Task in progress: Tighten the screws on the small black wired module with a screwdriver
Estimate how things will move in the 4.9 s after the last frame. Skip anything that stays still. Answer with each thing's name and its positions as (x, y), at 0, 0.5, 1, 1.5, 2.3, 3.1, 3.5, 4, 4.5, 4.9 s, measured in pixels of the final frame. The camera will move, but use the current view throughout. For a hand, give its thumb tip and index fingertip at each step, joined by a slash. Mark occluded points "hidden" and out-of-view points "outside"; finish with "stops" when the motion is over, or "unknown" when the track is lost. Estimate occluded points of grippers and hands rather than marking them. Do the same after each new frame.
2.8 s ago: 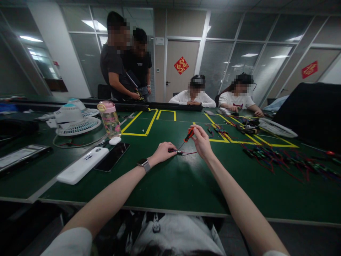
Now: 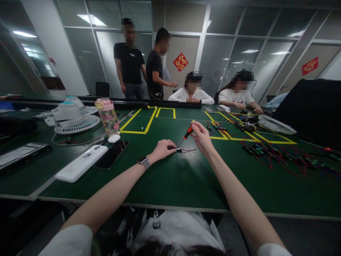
right hand: (192, 125)/(190, 124) (191, 125)/(189, 124) (193, 125)/(190, 124) (194, 125)/(192, 124) (193, 125)/(190, 122) (189, 125)/(187, 124) (185, 124)/(182, 122) (187, 123)/(183, 121) (190, 124)/(187, 122) (187, 125)/(184, 124)

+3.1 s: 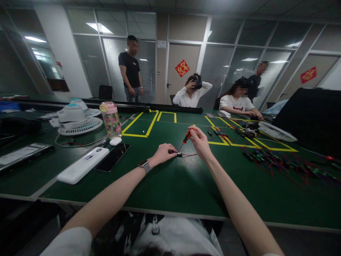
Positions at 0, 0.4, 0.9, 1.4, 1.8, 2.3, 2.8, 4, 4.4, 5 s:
right hand: (190, 130)/(188, 128) (186, 128)/(183, 127) (188, 128)/(185, 126) (191, 128)/(188, 126) (188, 130)/(185, 129) (189, 129)/(188, 128) (186, 130)/(185, 128) (184, 131)/(183, 125) (184, 132)/(181, 125) (186, 131)/(184, 124)

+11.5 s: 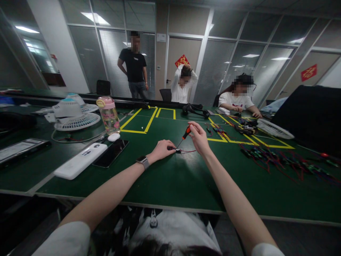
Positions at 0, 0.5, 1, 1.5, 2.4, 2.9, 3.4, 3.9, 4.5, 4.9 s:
right hand: (190, 126)/(188, 124) (189, 125)/(186, 123) (191, 125)/(188, 123) (191, 125)/(189, 124) (192, 125)/(189, 123) (191, 125)/(189, 123) (183, 125)/(180, 124) (186, 125)/(184, 122) stops

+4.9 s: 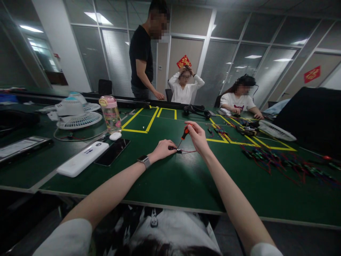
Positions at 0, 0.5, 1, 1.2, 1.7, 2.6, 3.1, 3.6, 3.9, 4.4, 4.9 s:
right hand: (187, 125)/(185, 124) (189, 125)/(187, 124) (192, 125)/(191, 123) (192, 125)/(190, 124) (193, 124)/(190, 124) (192, 125)/(189, 123) (185, 125)/(183, 125) (187, 125)/(185, 124) (193, 123)/(190, 126) (191, 124)/(188, 124) (194, 125)/(192, 123)

